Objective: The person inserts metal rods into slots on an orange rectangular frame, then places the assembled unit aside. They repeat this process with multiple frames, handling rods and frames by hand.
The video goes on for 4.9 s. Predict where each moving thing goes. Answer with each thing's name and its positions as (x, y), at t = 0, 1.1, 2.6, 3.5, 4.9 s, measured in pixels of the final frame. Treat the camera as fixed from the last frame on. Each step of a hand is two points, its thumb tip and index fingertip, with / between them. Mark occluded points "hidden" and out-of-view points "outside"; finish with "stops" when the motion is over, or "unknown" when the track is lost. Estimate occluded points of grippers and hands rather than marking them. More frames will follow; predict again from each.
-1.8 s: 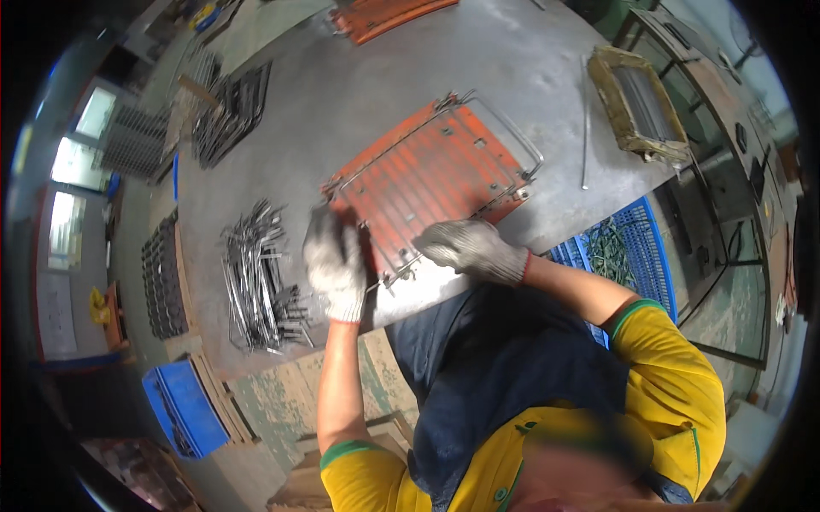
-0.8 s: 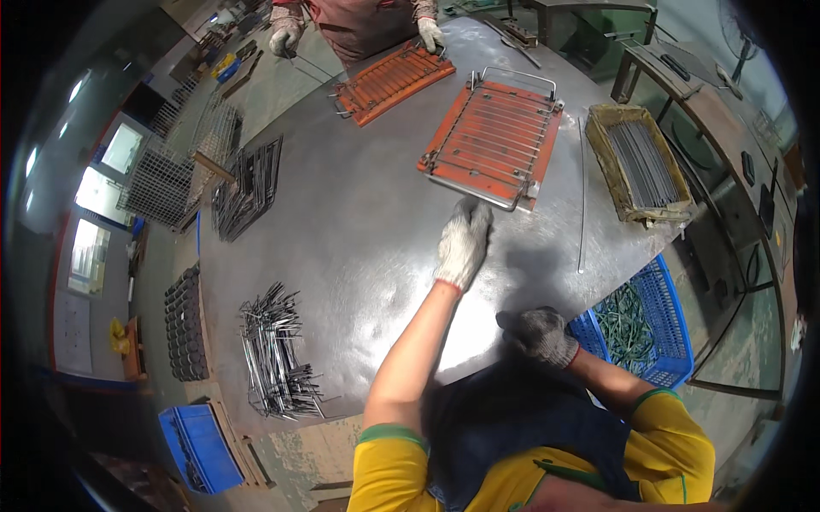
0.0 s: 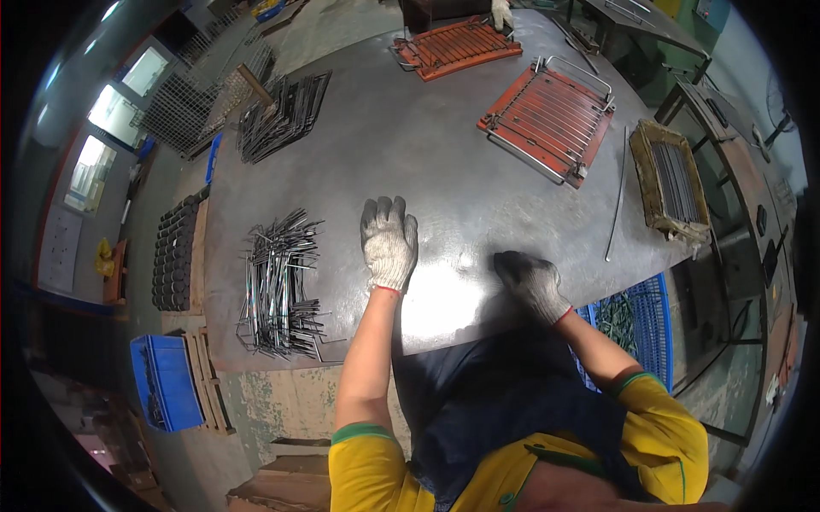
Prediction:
orange frame with narrow wire handles: (459, 46) (459, 46) (437, 221) (452, 220) (465, 225)
bundle of straight metal rods: hidden hidden (662, 176) (683, 184) (489, 259)
left hand: (408, 216)/(400, 203) (382, 155)/(355, 165) (376, 294)/(370, 288) (362, 261)/(338, 239) (506, 267)/(506, 244)
right hand: (497, 268)/(500, 259) (495, 277)/(496, 265) (648, 173)/(646, 169) (686, 155)/(685, 156) (495, 287)/(495, 286)

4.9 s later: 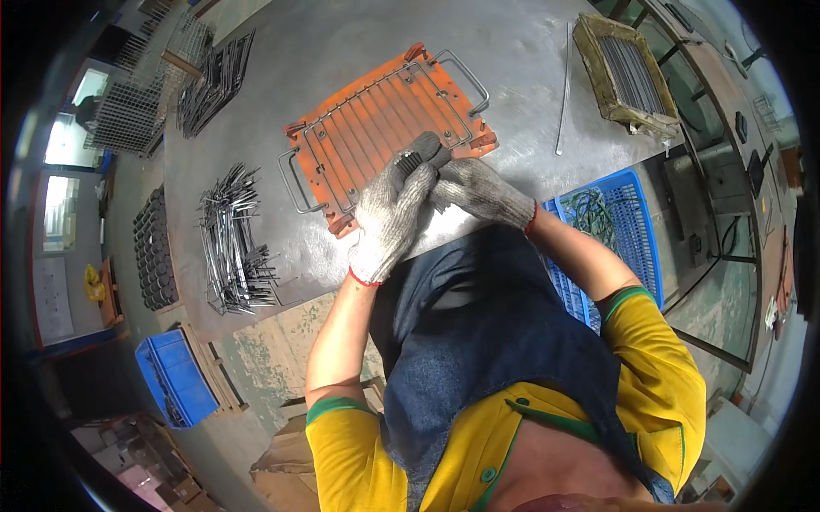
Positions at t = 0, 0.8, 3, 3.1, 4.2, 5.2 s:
bundle of straight metal rods: (413, 164) (424, 210) (396, 146) (397, 146) (385, 141) (390, 133)
left hand: (426, 166)/(427, 144) (448, 212)/(452, 193) (412, 134)/(409, 103) (417, 135)/(414, 102) (353, 166)/(341, 141) (194, 252)/(194, 253)
right hand: (427, 193)/(431, 193) (433, 219)/(416, 206) (471, 108)/(471, 90) (474, 112)/(469, 90) (477, 88)/(478, 82) (488, 87)/(490, 79)

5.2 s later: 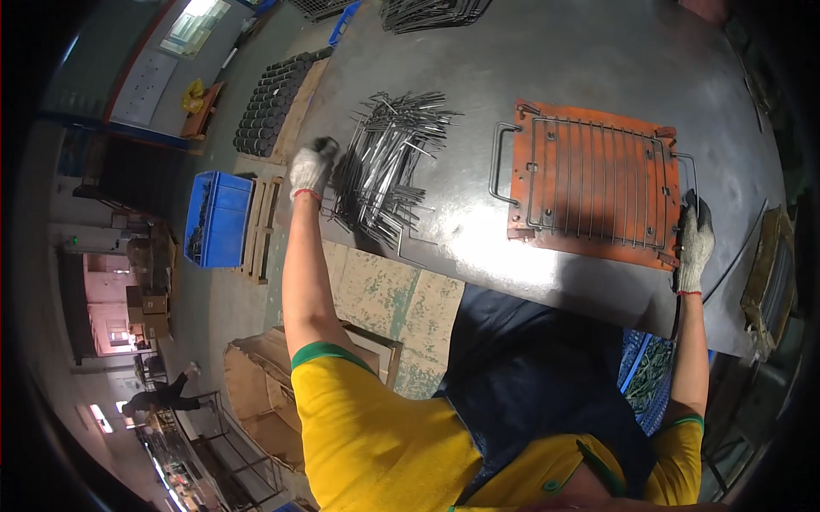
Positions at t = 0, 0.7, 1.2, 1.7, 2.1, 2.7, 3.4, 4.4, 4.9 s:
metal rod with bent ends: hidden (358, 166) (324, 94) (604, 233) (606, 258) (600, 254) (636, 235) (657, 221) (666, 199)
metal rod with bent ends: hidden (357, 163) (324, 89) (621, 218) (578, 165) (585, 154) (636, 131) (663, 190) (664, 151)
left hand: (337, 139)/(334, 139) (356, 145)/(349, 146) (330, 96)/(340, 100) (609, 237)/(608, 250) (594, 191)/(604, 196) (597, 169)/(608, 189) (643, 137)/(645, 150) (659, 196)/(660, 179) (658, 172)/(656, 167)
right hand: (692, 207)/(694, 198) (697, 206)/(699, 198) (691, 205)/(692, 197) (605, 231)/(598, 220) (618, 244)/(602, 242) (630, 313)/(632, 289) (638, 279)/(644, 264) (655, 254)/(657, 248) (679, 253)/(692, 234)

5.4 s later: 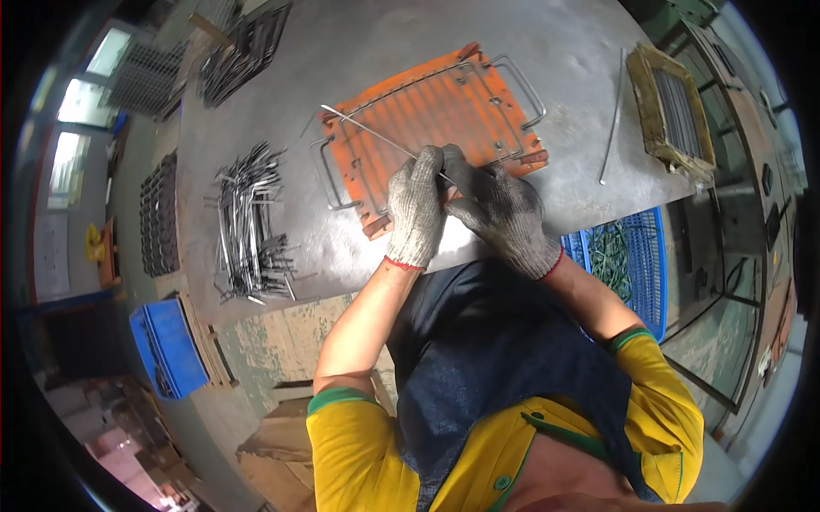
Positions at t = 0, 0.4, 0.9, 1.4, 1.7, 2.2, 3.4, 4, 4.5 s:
metal rod with bent ends: (395, 145) (365, 164) (366, 147) (363, 156) (362, 154) (357, 162) (361, 170) stops
left hand: (445, 158)/(447, 164) (437, 185)/(444, 170) (391, 154)/(386, 148) (380, 164)/(372, 148) (381, 170)/(372, 150) (377, 167)/(370, 149) (373, 167)/(370, 153) (370, 167)/(368, 155) (325, 172)/(318, 173)
right hand: (454, 208)/(457, 175) (455, 200)/(436, 206) (406, 220)/(395, 202) (390, 221)/(389, 214) (382, 227)/(387, 215) (383, 223)/(380, 210) (404, 219)/(397, 208) (383, 220)/(386, 209) (472, 217)/(462, 198)

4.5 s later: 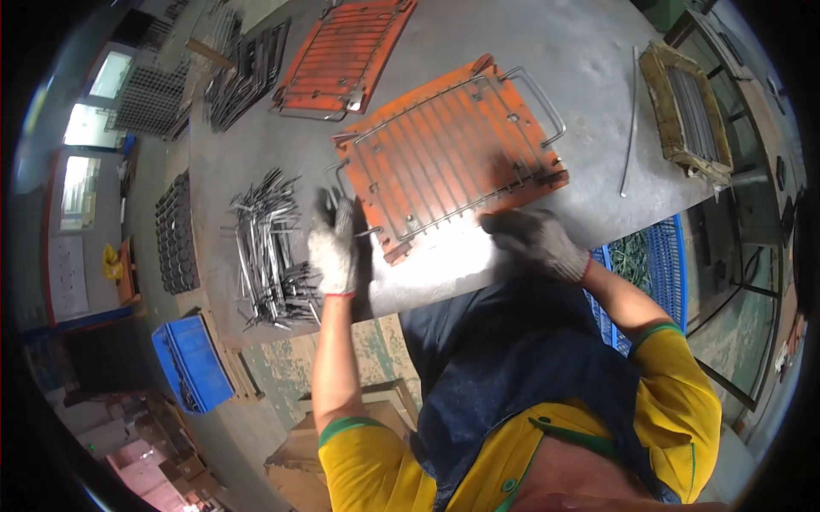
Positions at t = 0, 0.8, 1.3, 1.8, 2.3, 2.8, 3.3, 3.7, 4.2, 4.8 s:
red-orange frame with wide wire handles: (343, 54) (343, 54) (377, 67) (431, 153) (416, 156) (427, 164) (433, 159) (452, 154) stops
orange frame with narrow wire handles: (447, 154) outside outside outside outside outside hidden hidden hidden hidden
bundle of straight metal rods: (447, 154) outside outside outside outside outside hidden hidden hidden hidden
bundle of straight metal rods: hidden hidden hidden (687, 108) (669, 104) (674, 91) (693, 88) (491, 201) (481, 203) (467, 232)
left hand: (343, 198)/(336, 197) (382, 102)/(392, 109) (357, 121)/(373, 112) (361, 224)/(374, 209) (347, 217)/(358, 217) (347, 205)/(357, 217) (338, 190)/(348, 188) (456, 212)/(442, 180) (492, 217)/(494, 184) (496, 243)/(499, 224)
right hand: (495, 239)/(484, 220) (548, 229)/(542, 207) (533, 224)/(531, 200) (667, 101)/(672, 104) (649, 96)/(649, 93) (679, 97)/(678, 103) (707, 73)/(689, 62) (509, 232)/(494, 211) (484, 230)/(481, 215) (486, 252)/(477, 237)

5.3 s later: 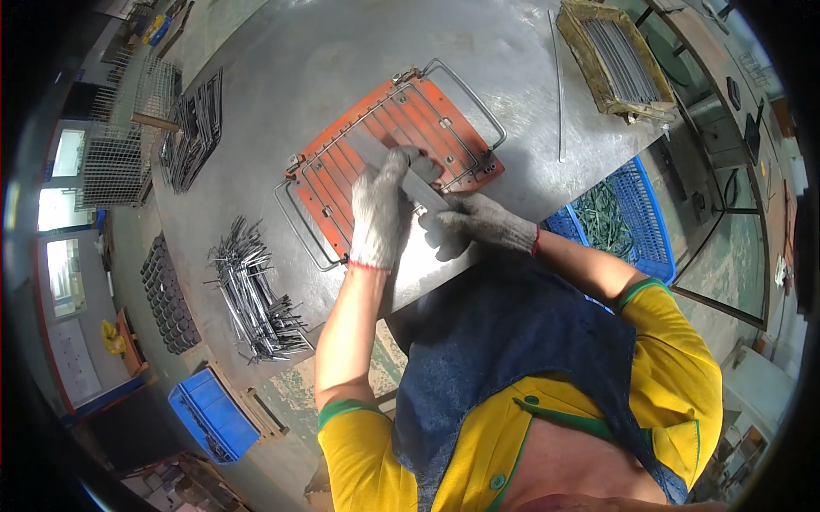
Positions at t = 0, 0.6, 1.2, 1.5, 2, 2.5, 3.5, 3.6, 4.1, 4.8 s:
bundle of straight metal rods: (398, 172) (414, 143) (426, 150) (427, 147) (406, 165) (394, 172) (385, 173) (384, 174) (390, 165) (390, 163)
left hand: (402, 154)/(422, 154) (416, 126)/(420, 138) (433, 129)/(419, 107) (441, 131)/(429, 103) (422, 150)/(412, 124) (410, 181)/(399, 151) (380, 204)/(362, 173) (372, 208)/(355, 183) (406, 212)/(386, 185) (429, 190)/(401, 166)
right hand: (433, 222)/(425, 223) (435, 208)/(427, 205) (486, 105)/(490, 92) (472, 101)/(470, 98) (468, 119)/(470, 100) (478, 116)/(473, 103) (485, 110)/(478, 99) (485, 109)/(477, 98) (484, 110)/(477, 98) (491, 112)/(488, 99)

